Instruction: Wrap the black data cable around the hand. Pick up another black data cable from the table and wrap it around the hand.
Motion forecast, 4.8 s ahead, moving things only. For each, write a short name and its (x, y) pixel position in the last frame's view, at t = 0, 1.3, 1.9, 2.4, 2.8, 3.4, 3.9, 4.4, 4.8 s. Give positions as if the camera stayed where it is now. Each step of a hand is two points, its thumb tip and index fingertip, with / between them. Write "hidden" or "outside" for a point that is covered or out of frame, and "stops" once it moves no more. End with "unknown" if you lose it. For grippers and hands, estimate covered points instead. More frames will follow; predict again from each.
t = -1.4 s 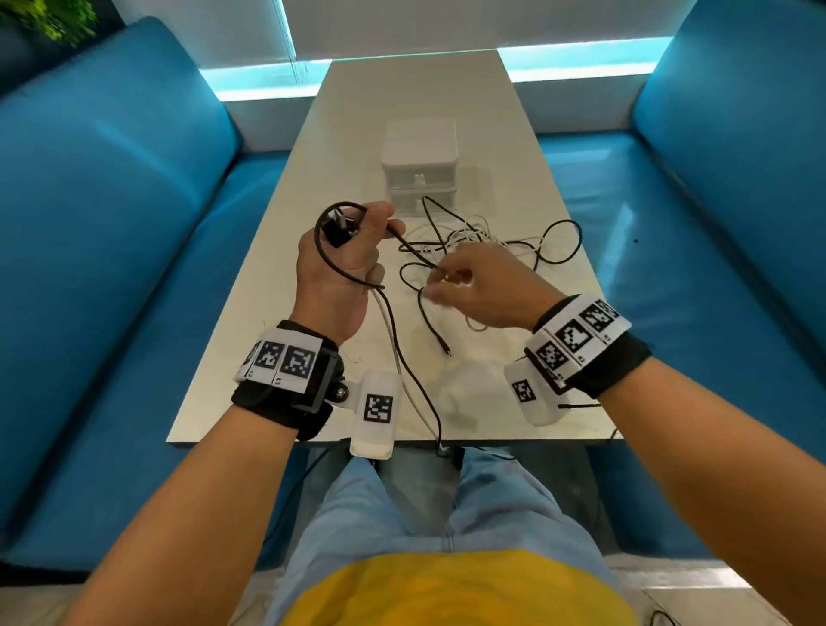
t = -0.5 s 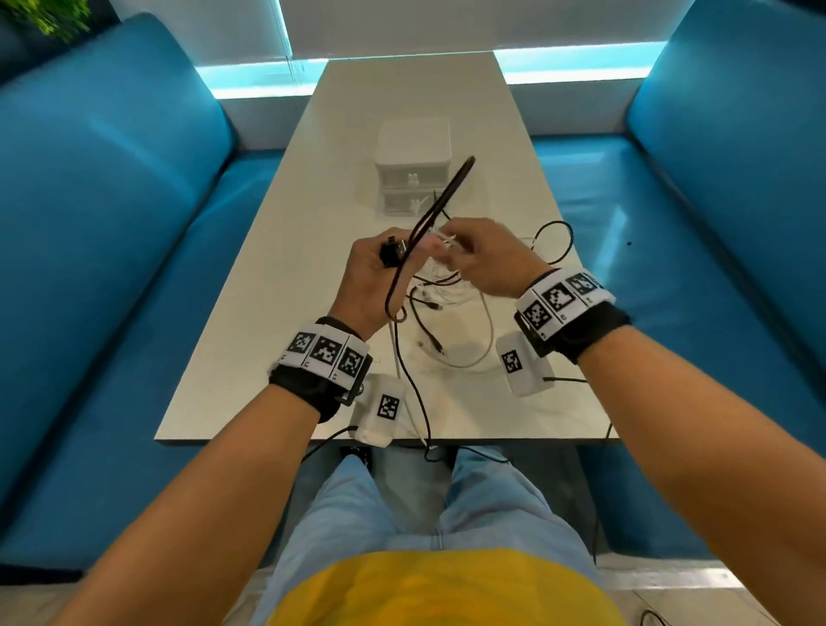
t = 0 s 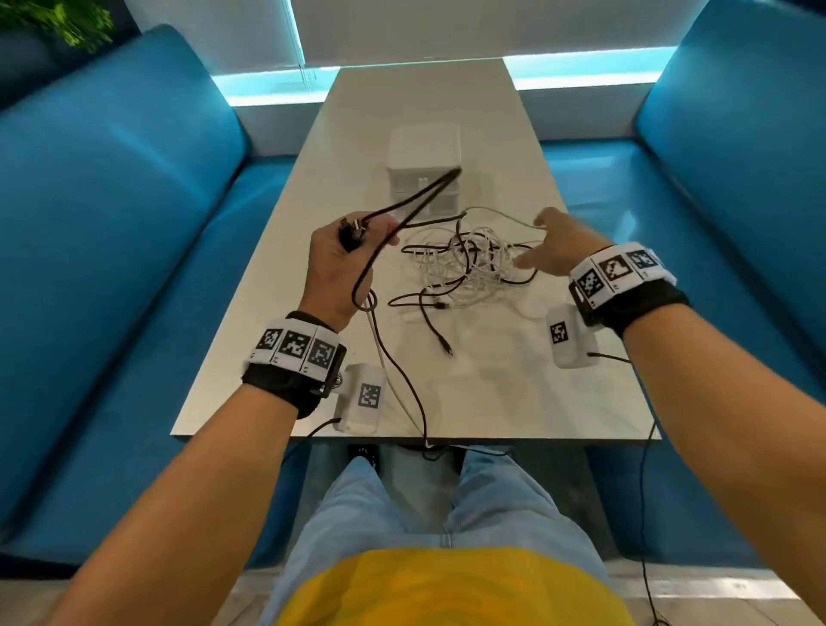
bunch of black and white data cables: (374, 316) (392, 343) (394, 366) (433, 330) (426, 346) (426, 331) (645, 366) (656, 377) (664, 394)
black data cable: (416, 204) (497, 240) (471, 142) (485, 163) (499, 221) (622, 393) hidden hidden hidden
tangle of white cables: (465, 262) (479, 271) stops
left hand: (381, 219)/(392, 228) (411, 254)/(412, 244) (437, 288)/(437, 292) (479, 253)/(476, 261) (480, 262)/(478, 279) (470, 250)/(473, 266) (713, 278)/(740, 298) (723, 267)/(749, 290) (788, 280)/(815, 307)
right hand: (516, 261)/(536, 232) (570, 231)/(512, 245) (498, 135)/(483, 163) (516, 170)/(508, 194) (502, 261)/(482, 197) (678, 271)/(679, 289) (648, 402)/(646, 339) (671, 420)/(645, 475) (660, 476)/(653, 534)

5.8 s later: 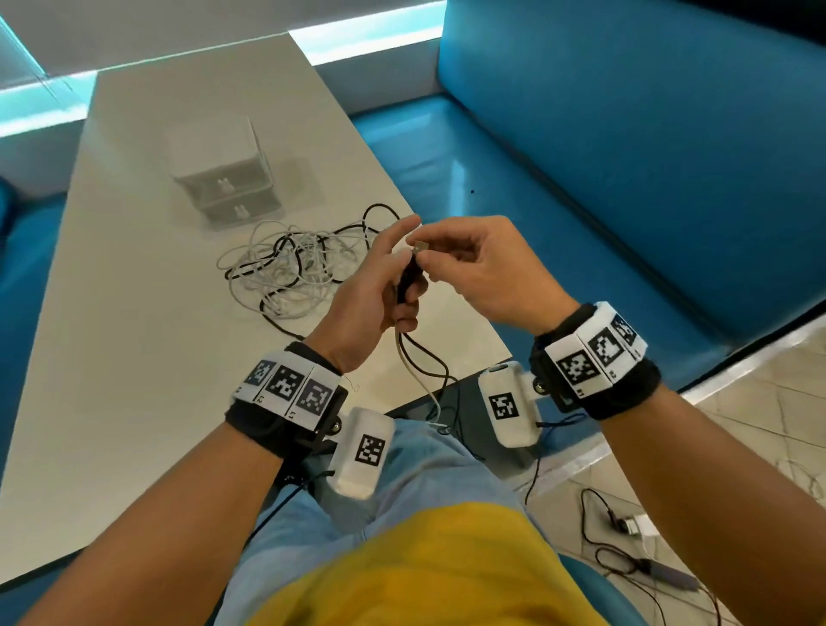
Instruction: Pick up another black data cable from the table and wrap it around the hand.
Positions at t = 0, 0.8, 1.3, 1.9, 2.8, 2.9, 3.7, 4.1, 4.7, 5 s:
bunch of black and white data cables: (408, 351) (316, 342) (246, 356) (256, 385) (273, 377) (276, 377) (315, 361) (311, 334) (272, 327) (228, 328)
tangle of white cables: (288, 268) (288, 268) (288, 268) (288, 268) (268, 288) (274, 286) (295, 296) (300, 268) (292, 289) (293, 288)
white data cable: hidden hidden hidden hidden hidden hidden (301, 265) (293, 214) (247, 238) (246, 253)
left hand: (405, 249)/(427, 224) (281, 246)/(315, 260) (154, 284)/(179, 295) (144, 315)/(160, 321) (223, 299)/(219, 294) (224, 296)/(222, 292) (302, 263)/(297, 248) (283, 253)/(270, 225) (222, 212)/(232, 220) (123, 208)/(142, 212)
right hand: (419, 254)/(405, 243) (289, 256)/(273, 251) (270, 379)/(283, 393) (285, 316)/(272, 316) (318, 273)/(310, 279) (323, 241)/(316, 247) (304, 260)/(294, 263) (301, 197)/(294, 201) (267, 256)/(259, 231) (325, 270)/(326, 264)

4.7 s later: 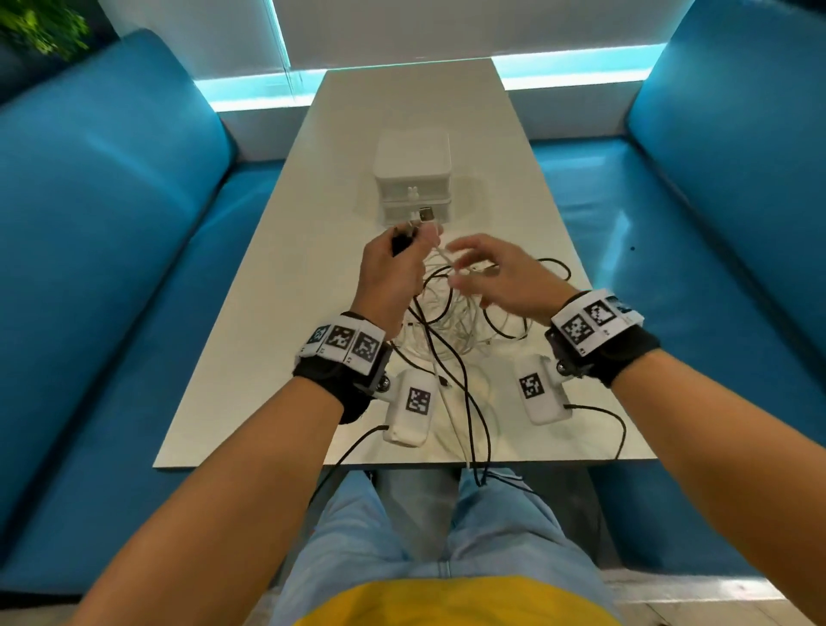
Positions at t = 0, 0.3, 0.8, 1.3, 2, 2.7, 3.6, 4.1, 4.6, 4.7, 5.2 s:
bunch of black and white data cables: (436, 342) (402, 332) (404, 336) (432, 350) (444, 349) (408, 317) (414, 362) (387, 349) (402, 356) (403, 362) (393, 368)
tangle of white cables: (458, 310) (449, 305) (447, 308) (457, 297) (462, 297) (458, 313) (441, 309) (429, 306) stops
white data cable: (443, 256) (428, 265) (426, 284) (456, 260) (460, 264) (370, 244) (413, 186) (365, 144) (365, 229) (354, 251) (457, 287)
left hand: (430, 227)/(437, 236) (360, 206)/(374, 213) (351, 204)/(364, 235) (450, 265)/(453, 254) (476, 250)/(479, 255) (389, 187)/(404, 192) (422, 253)/(434, 259) (366, 215)/(380, 221) (405, 248)/(411, 237) (426, 270)/(430, 266) (384, 269)/(396, 274)
right hand: (449, 274)/(446, 248) (483, 297)/(484, 291) (481, 299)/(478, 305) (475, 264)/(468, 261) (455, 298)/(460, 248) (484, 292)/(472, 218) (458, 334)/(452, 317) (459, 271)/(462, 252) (420, 237)/(412, 239) (424, 229)/(414, 229) (445, 314)/(431, 303)

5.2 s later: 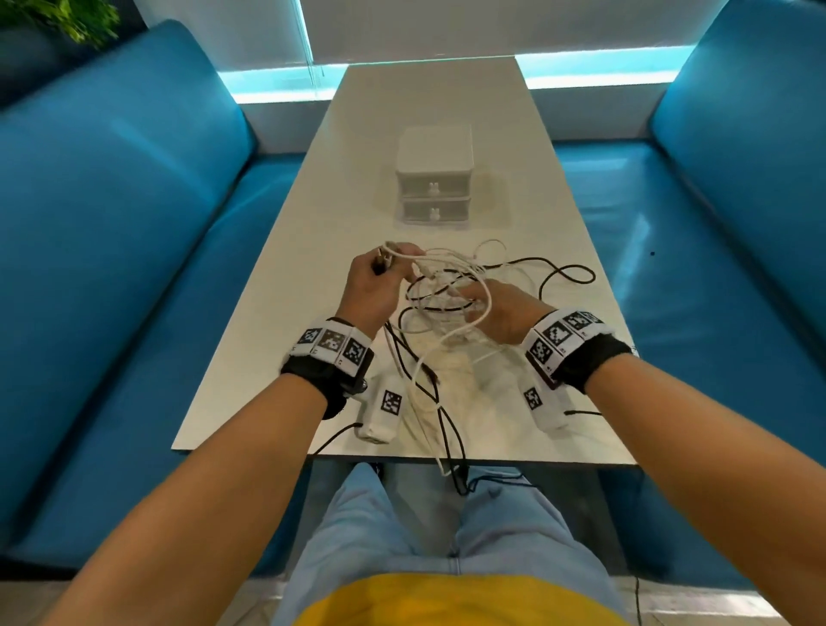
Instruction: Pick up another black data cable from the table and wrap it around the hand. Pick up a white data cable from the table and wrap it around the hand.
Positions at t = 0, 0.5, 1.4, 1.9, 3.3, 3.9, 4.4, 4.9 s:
bunch of black and white data cables: (410, 361) (446, 377) (670, 454) (716, 436) (683, 480) (682, 489) (678, 475) (665, 474)
tangle of white cables: (449, 299) (508, 306) stops
white data cable: (478, 284) (543, 347) (702, 532) hidden hidden hidden hidden hidden
left hand: (405, 263)/(416, 268) (488, 286)/(502, 290) (759, 363)/(739, 400) (820, 394)/(802, 375) (742, 432)/(743, 421) (740, 458)/(736, 430) (730, 440)/(739, 432) (730, 430)/(748, 447)
right hand: (463, 311)/(449, 299) (509, 289)/(504, 293) (788, 558)/(788, 577) (658, 430)/(674, 452) (736, 389)/(748, 386) (753, 380)/(721, 368) (730, 389)/(725, 398) (719, 396)/(705, 385)

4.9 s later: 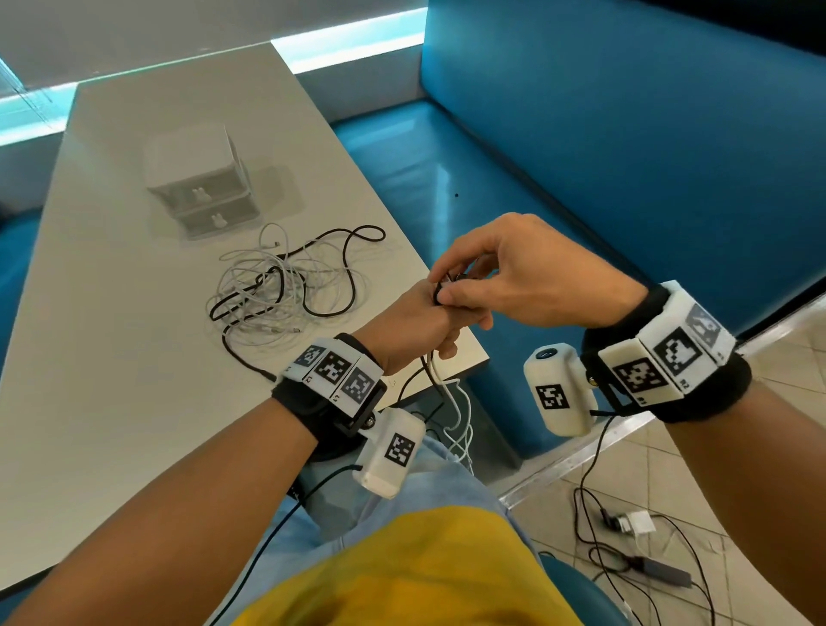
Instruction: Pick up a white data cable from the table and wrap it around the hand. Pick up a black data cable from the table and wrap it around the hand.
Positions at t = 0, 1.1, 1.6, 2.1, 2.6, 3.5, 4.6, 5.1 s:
bunch of black and white data cables: (435, 374) (433, 303) (455, 332) (399, 366) (296, 377) (216, 398) (230, 355) (239, 359)
black data cable: (305, 280) (305, 280) (305, 280) (305, 280) (305, 280) (290, 287) (269, 289) (227, 310)
left hand: (476, 317)/(484, 325) (407, 170)/(394, 227) (474, 220)/(455, 267) (404, 262)/(414, 282) (257, 275)/(263, 295) (119, 306)/(112, 343) (188, 267)/(183, 257) (200, 258)/(207, 284)
right hand: (440, 294)/(428, 290) (458, 374)/(478, 398) (485, 386)/(481, 368) (381, 258)/(361, 237) (230, 306)/(225, 289) (264, 218)/(264, 230) (233, 241)/(235, 252) (208, 294)/(221, 299)

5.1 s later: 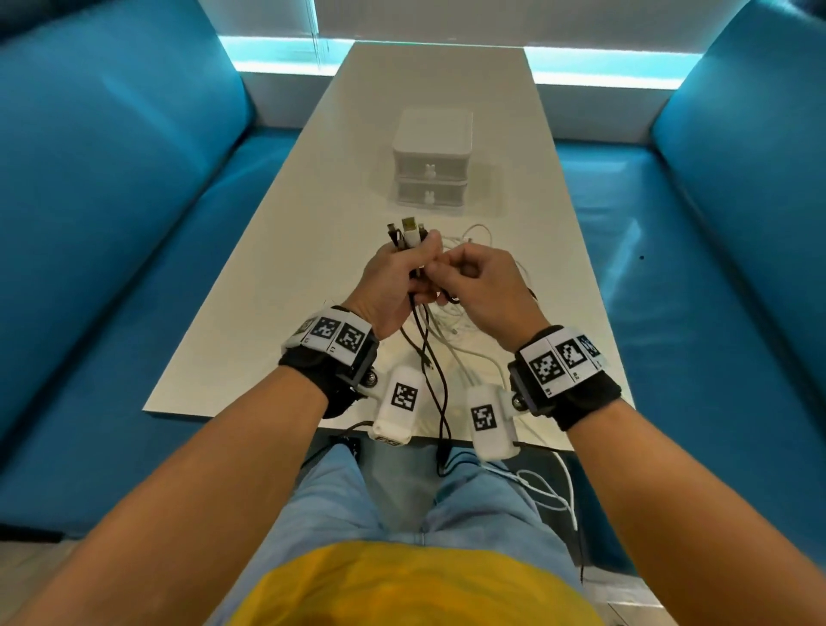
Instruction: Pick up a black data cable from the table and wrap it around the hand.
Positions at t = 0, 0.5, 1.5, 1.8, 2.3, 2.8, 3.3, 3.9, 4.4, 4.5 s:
bunch of black and white data cables: (429, 336) (415, 309) (435, 326) (426, 331) (431, 350) (409, 322) (365, 305) (398, 323) (410, 325) (410, 327)
tangle of white cables: (458, 303) (458, 303) (458, 303) (458, 303) (458, 303) (464, 283) (477, 285) (461, 286) (461, 286) (459, 292)
black data cable: (445, 290) (491, 260) (503, 208) (515, 303) (532, 263) (487, 291) (406, 269) (443, 268) (578, 245) (557, 260)
left hand: (442, 235)/(438, 260) (378, 157)/(393, 194) (475, 223)/(484, 245) (473, 213)/(502, 207) (486, 261)/(485, 267) (427, 216)/(436, 225) (333, 173)/(346, 180) (429, 232)/(430, 218) (441, 223)/(454, 230) (441, 221)/(456, 227)
right hand: (432, 268)/(436, 276) (506, 276)/(504, 273) (488, 272)/(493, 232) (505, 268)/(496, 272) (530, 204)/(519, 192) (492, 261)/(505, 276) (522, 277)/(535, 275) (437, 204)/(433, 218) (452, 248)/(463, 197) (448, 269)/(453, 253)

